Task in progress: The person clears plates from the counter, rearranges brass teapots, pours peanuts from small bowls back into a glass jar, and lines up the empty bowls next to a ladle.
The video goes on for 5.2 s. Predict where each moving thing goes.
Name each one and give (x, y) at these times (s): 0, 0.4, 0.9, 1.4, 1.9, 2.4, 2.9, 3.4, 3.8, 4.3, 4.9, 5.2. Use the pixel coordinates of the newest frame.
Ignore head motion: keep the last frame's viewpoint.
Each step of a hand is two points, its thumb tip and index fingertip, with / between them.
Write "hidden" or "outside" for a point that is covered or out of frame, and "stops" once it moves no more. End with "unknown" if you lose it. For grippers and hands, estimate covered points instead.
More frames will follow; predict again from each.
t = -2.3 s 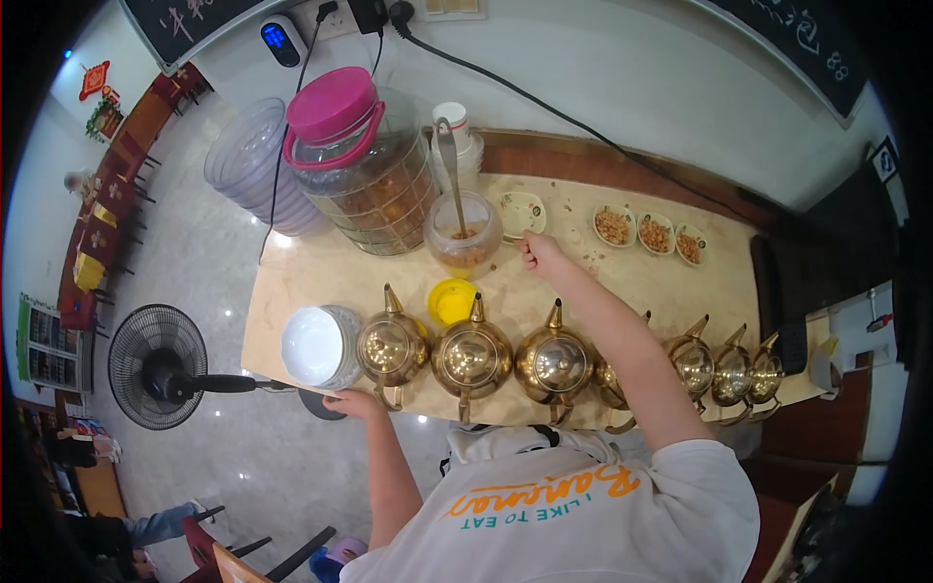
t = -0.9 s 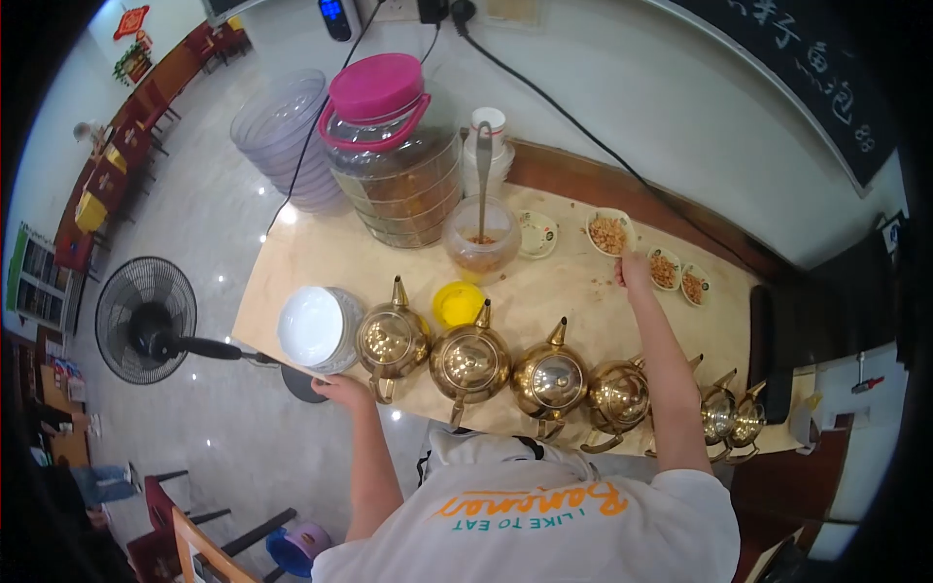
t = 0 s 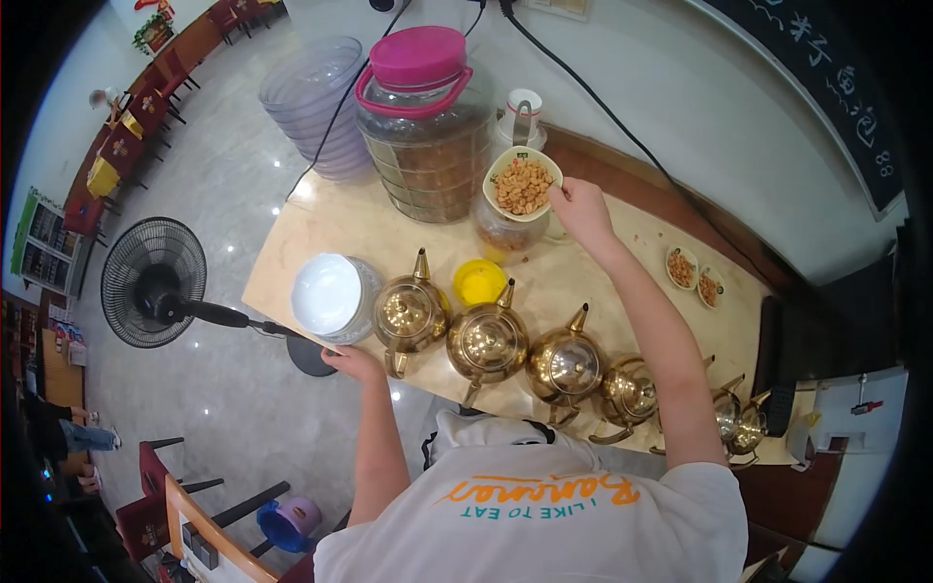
small cream bowl: (522, 185) (527, 184) (531, 183) (508, 176) (553, 191) (566, 218) (562, 226) stops
small cream bowl: (681, 268) (681, 268) (681, 268) (681, 268) (681, 268) (681, 268) (681, 268) (683, 268) (674, 249) (565, 182) (530, 183) (533, 177)
right hand: (552, 189)/(557, 196) (558, 189)/(559, 190) (560, 182)/(569, 190) (527, 195)/(529, 193) (585, 194)/(591, 199) (567, 232)/(557, 241) (656, 256)/(647, 256) (681, 278)/(670, 278) (678, 260)/(670, 266) (592, 187)/(591, 206) (554, 190)/(556, 198) (559, 186)/(560, 191)

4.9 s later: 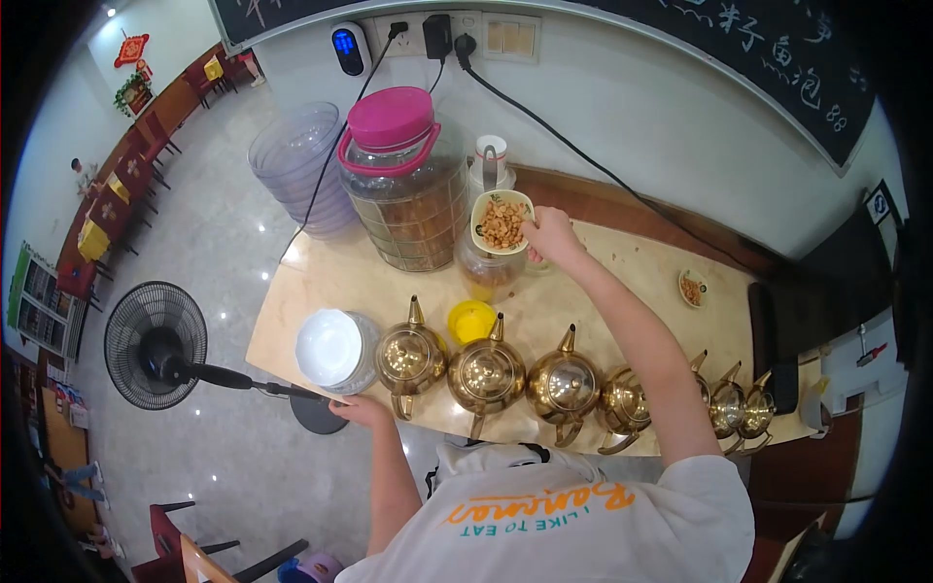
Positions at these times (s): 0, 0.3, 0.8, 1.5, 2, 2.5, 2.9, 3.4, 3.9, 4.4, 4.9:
small cream bowl: (503, 222) (506, 216) (485, 225) (548, 240) (539, 251) stops
small cream bowl: (691, 290) (691, 290) (691, 290) (691, 290) (691, 290) (691, 290) (690, 289) (619, 222) (520, 212) (508, 218) (495, 225)
right hand: (526, 225)/(530, 232) (530, 220)/(532, 225) (522, 238)/(508, 212) (553, 255)/(545, 262) (537, 271)/(536, 280) (683, 303)/(679, 302) (688, 302)/(687, 301) (637, 234)/(629, 233) (541, 225)/(541, 207) (533, 227)/(537, 205) (519, 237)/(523, 224)

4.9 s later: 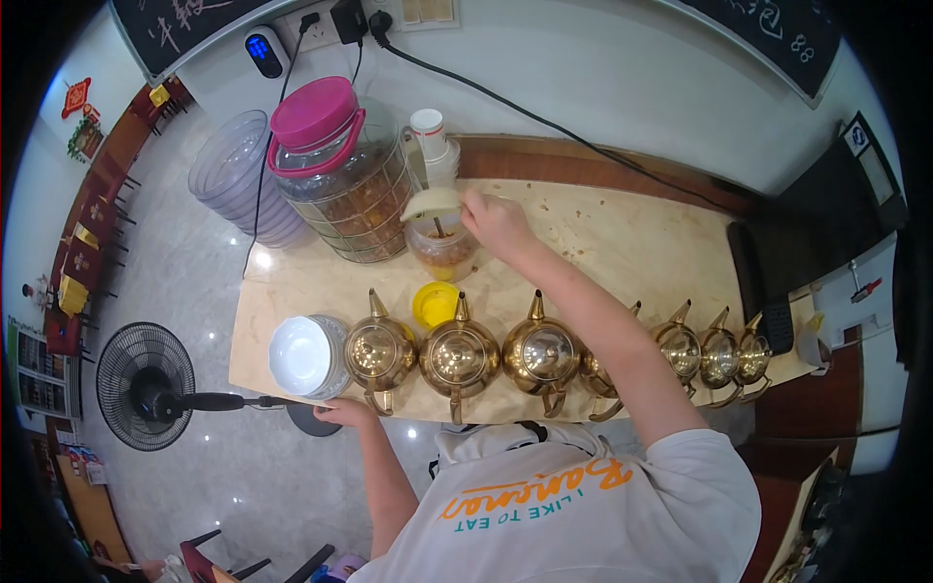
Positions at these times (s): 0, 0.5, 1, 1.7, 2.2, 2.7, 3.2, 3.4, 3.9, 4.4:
small cream bowl: (434, 204) (511, 188) (498, 216) stops
metal ladle: (418, 172) (418, 172) (418, 172) (418, 172) (418, 172) (418, 172) (418, 172) (418, 172) (430, 195) (458, 250)
right hand: (464, 211)/(466, 197) (525, 205)/(526, 206) (501, 234)/(497, 235) (500, 226)/(499, 229) (518, 210)/(512, 223) (520, 208)/(508, 226) (510, 219)/(507, 193) (475, 231)/(482, 196) (399, 180)/(408, 177) (470, 274)/(463, 262)

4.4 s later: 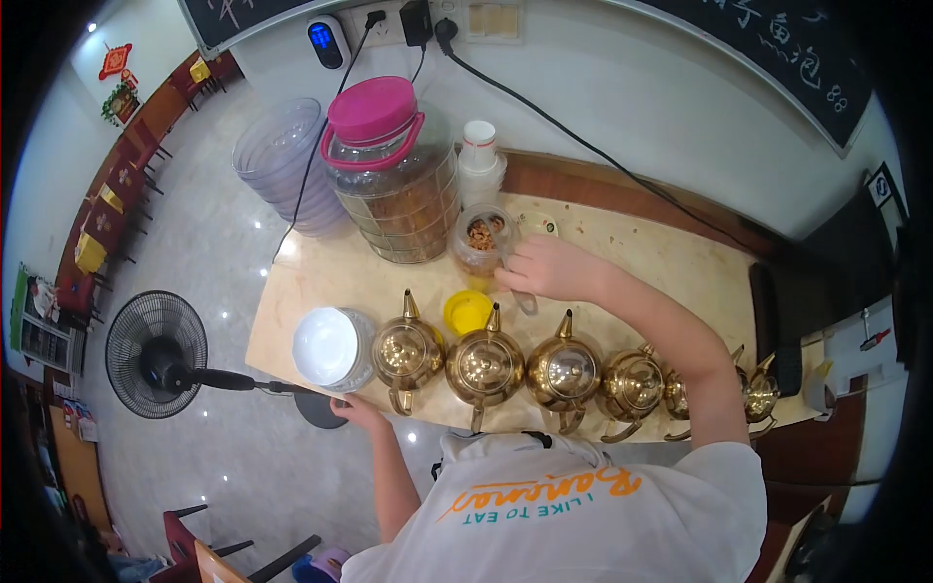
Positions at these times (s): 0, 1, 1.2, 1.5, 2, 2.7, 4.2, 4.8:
metal ladle: (501, 262) (528, 270) (533, 283) (531, 285) (529, 288) (569, 271) (623, 282) (626, 283)
yellow jar lid: (469, 312) (469, 312) (468, 310) (467, 311) (466, 305) (458, 269) (495, 224) (495, 222)
left hand: (343, 392)/(336, 396) (451, 304)/(450, 292) (455, 296)/(456, 288) (455, 300)/(456, 291) (453, 293)/(451, 282) (436, 277)/(437, 255) (510, 248)/(494, 203) (512, 244)/(499, 199)
right hand: (513, 286)/(508, 274) (562, 330)/(568, 325) (570, 338)/(572, 336) (569, 341)/(571, 339) (558, 349)/(559, 343) (597, 325)/(596, 324) (658, 336)/(645, 341) (662, 341)/(646, 346)

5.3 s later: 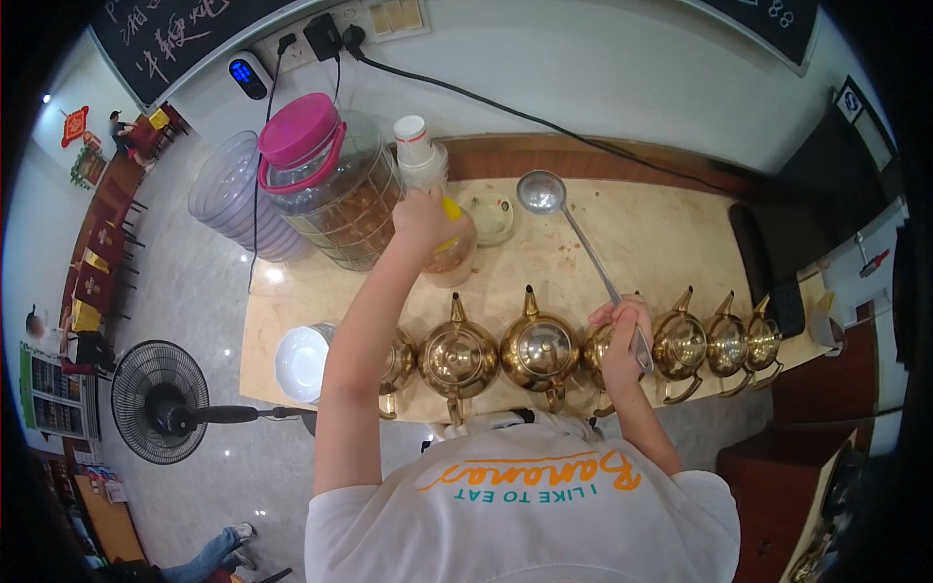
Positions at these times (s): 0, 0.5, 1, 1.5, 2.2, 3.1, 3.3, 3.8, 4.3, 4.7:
metal ladle: (588, 251) (584, 262) (587, 262) (590, 266) (591, 268) (597, 274) (615, 284) (698, 288) (682, 280) (686, 283)
yellow jar lid: (442, 211) (443, 214) (445, 218) (442, 224) (441, 228) (436, 226) (436, 223) (434, 225) (430, 227) (425, 209)
left hand: (467, 219)/(433, 195) (465, 232)/(440, 192) (461, 248)/(442, 194) (450, 252)/(460, 206) (455, 244)/(448, 202) (422, 267)/(424, 195) (447, 258)/(420, 190) (434, 264)/(430, 192) (449, 274)/(408, 209) (438, 256)/(411, 196)
right hand: (629, 309)/(613, 315) (625, 314)/(611, 321) (629, 314)/(613, 318) (629, 312)/(614, 320) (632, 314)/(617, 320) (639, 324)/(624, 330) (660, 335)/(647, 341) (737, 345)/(723, 350) (729, 325)/(714, 331) (730, 326)/(715, 332)

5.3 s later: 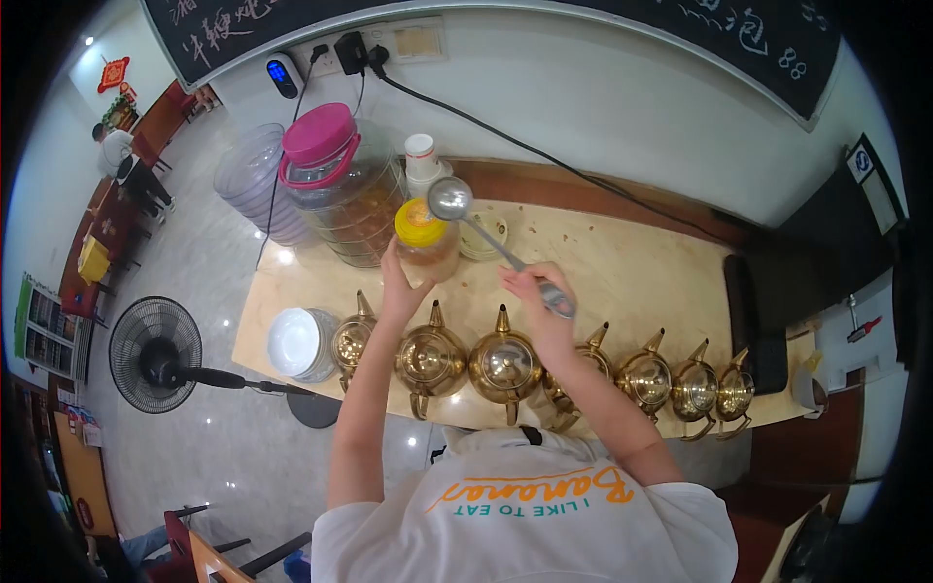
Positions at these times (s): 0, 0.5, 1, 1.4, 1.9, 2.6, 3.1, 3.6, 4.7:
small cream bowl: (485, 233) (485, 233) (485, 233) (485, 233) (485, 233) (476, 235) (477, 236) (478, 241) (525, 248)
metal ladle: (500, 251) (442, 234) (423, 237) stops
left hand: (431, 280)/(396, 236) (429, 283)/(402, 258) (419, 271)/(421, 265) (413, 268)/(423, 272) (357, 318)/(360, 306) (366, 398)/(378, 397) (398, 413)/(386, 410) stops
right hand: (522, 277)/(520, 277) (430, 290)/(441, 265) (418, 312)/(421, 262) (430, 306)/(419, 262) (492, 270)/(502, 220) (485, 263)/(469, 205) (486, 265)/(466, 215) (485, 264)/(467, 214) (534, 272)/(518, 223)

